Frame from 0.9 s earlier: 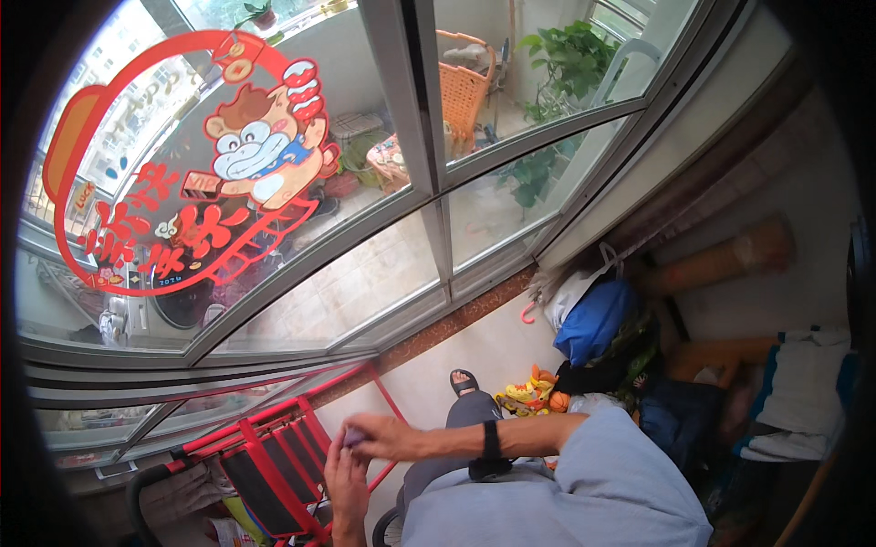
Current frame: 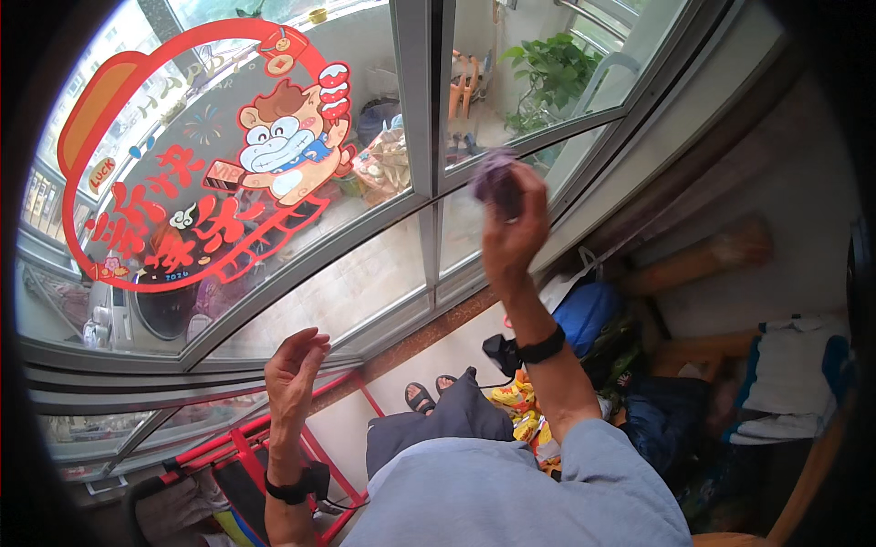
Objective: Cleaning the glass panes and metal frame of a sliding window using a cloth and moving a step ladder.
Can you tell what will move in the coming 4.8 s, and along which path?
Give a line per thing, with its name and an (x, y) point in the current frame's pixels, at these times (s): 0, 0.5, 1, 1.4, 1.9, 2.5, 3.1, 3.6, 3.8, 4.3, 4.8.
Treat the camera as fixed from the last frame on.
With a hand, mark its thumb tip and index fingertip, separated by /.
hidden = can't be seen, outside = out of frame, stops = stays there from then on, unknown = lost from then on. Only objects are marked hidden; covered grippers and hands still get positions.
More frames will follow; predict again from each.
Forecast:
purple cleaning cloth: (497, 183) (471, 179) (630, 106) (612, 126) (663, 52) (439, 235) (298, 310) (323, 291) (338, 277) (207, 381) (207, 369)
left hand: (319, 351)/(316, 330) (291, 291)/(281, 276) (260, 310)/(252, 300) (260, 320)/(249, 311) (287, 300)/(274, 292) (312, 285)/(301, 273) (257, 376)/(231, 364) (218, 335)/(234, 325) (217, 336)/(234, 325) (241, 368)/(238, 353) (252, 366)/(245, 354)
right hand: (486, 192)/(500, 167) (491, 187)/(490, 167) (627, 119)/(635, 99) (613, 122)/(623, 114) (653, 45)/(670, 32) (455, 226)/(441, 196) (309, 299)/(284, 288) (334, 275)/(310, 277) (347, 266)/(323, 266) (219, 368)/(189, 363) (224, 366)/(190, 358)

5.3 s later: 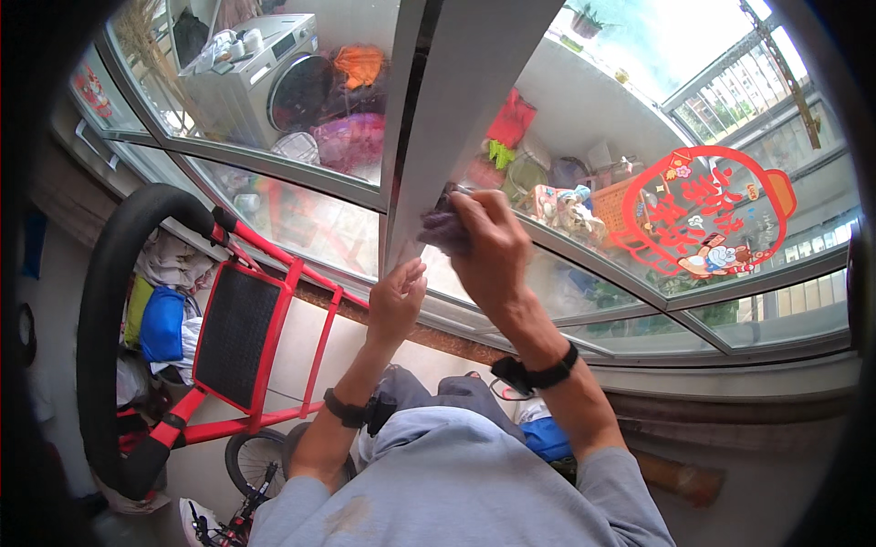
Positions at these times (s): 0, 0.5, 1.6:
purple cleaning cloth: (445, 223) (560, 282) (475, 129)
left hand: (420, 279)/(417, 259) (389, 297)/(389, 283) (392, 307)/(392, 294)
right hand: (457, 236)/(459, 212) (572, 281)/(585, 264) (483, 150)/(496, 107)

